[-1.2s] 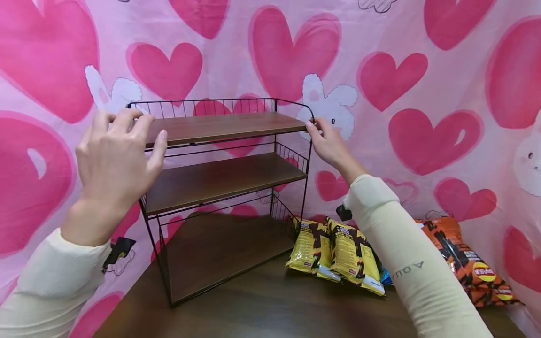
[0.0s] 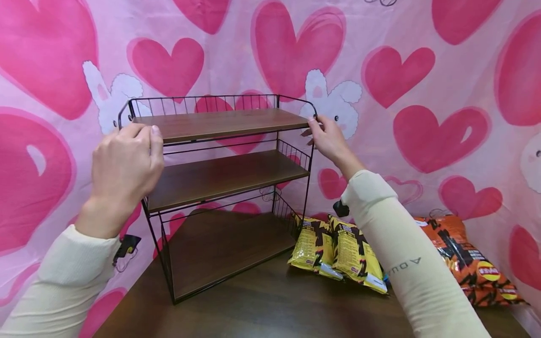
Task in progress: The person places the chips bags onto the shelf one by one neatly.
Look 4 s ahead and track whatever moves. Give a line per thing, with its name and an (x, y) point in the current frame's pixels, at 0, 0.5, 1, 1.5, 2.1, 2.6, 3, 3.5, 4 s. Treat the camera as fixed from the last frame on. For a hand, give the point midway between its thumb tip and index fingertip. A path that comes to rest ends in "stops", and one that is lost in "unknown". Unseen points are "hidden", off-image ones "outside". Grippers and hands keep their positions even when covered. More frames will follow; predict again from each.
right hand: (309, 121) (332, 148) (350, 197) (346, 232) (343, 228) (343, 246) (351, 245) (342, 249) (350, 250)

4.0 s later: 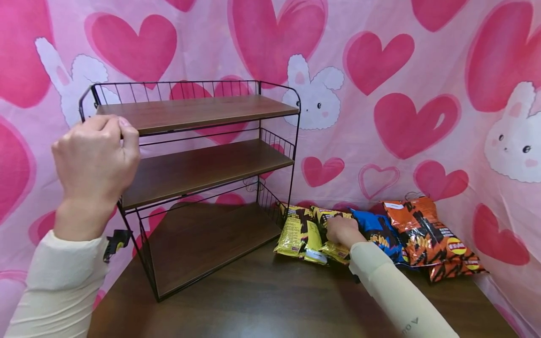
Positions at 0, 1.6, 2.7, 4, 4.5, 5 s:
yellow and black chips bag: (336, 238) (341, 249) (349, 256) (349, 258) (349, 250) (336, 244)
right hand: (334, 237) (352, 253) (370, 258) (369, 265) (371, 259) (356, 253)

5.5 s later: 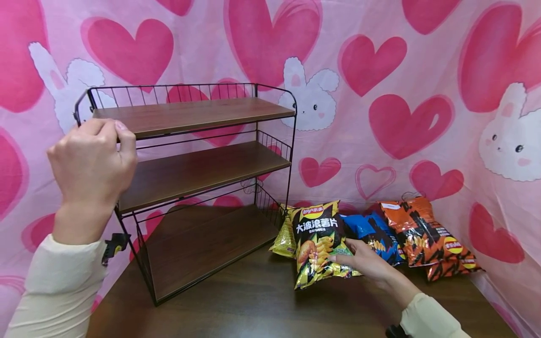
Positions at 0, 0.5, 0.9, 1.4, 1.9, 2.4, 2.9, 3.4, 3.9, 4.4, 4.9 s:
yellow and black chips bag: (320, 242) (308, 242) (300, 241) (286, 240) (273, 238) (258, 236) (245, 235) (234, 237) (222, 238) (214, 242) (206, 248)
right hand: (339, 250) (323, 249) (311, 252) (297, 248) (287, 243) (275, 238) (263, 238) (252, 238) (241, 239) (230, 244) (222, 249)

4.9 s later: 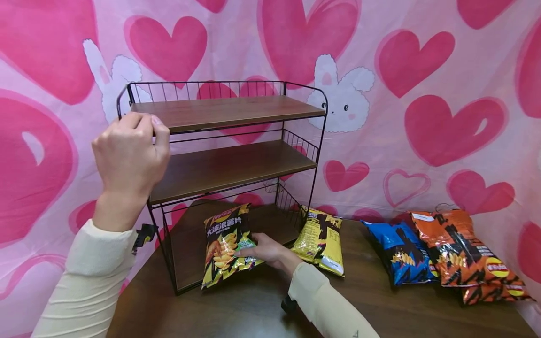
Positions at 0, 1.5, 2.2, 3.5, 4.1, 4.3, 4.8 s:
yellow and black chips bag: (227, 244) (208, 248) stops
right hand: (242, 247) (225, 245) (231, 244) (308, 232) (314, 228) (314, 229) (316, 234)

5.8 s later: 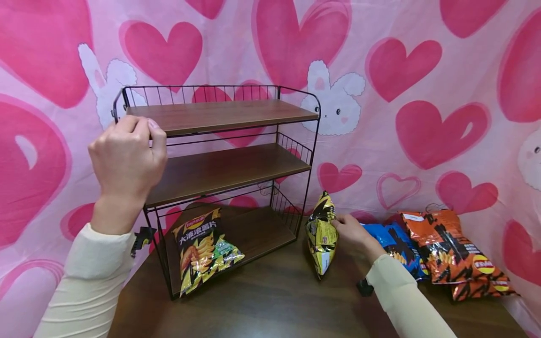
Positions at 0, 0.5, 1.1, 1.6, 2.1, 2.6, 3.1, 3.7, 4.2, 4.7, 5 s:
yellow and black chips bag: (322, 236) (324, 233) (318, 235) (322, 239) (327, 242) (330, 246) stops
right hand: (332, 227) (334, 226) (331, 236) (332, 242) (340, 250) (348, 253) (351, 255) (349, 257) (350, 264) (343, 266) (344, 264)

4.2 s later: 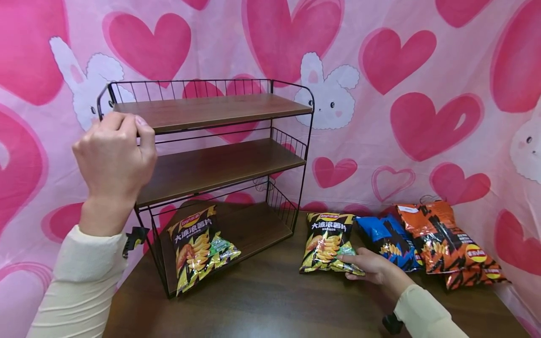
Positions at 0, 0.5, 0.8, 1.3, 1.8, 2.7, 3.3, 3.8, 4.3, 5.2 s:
yellow and black chips bag: (329, 243) (328, 241) (329, 241) (331, 238) (333, 238) (334, 245) (322, 248) (294, 245) (272, 233) (257, 225)
right hand: (346, 258) (340, 260) (340, 259) (343, 256) (348, 259) (355, 270) (344, 271) (317, 267) (294, 251) (274, 230)

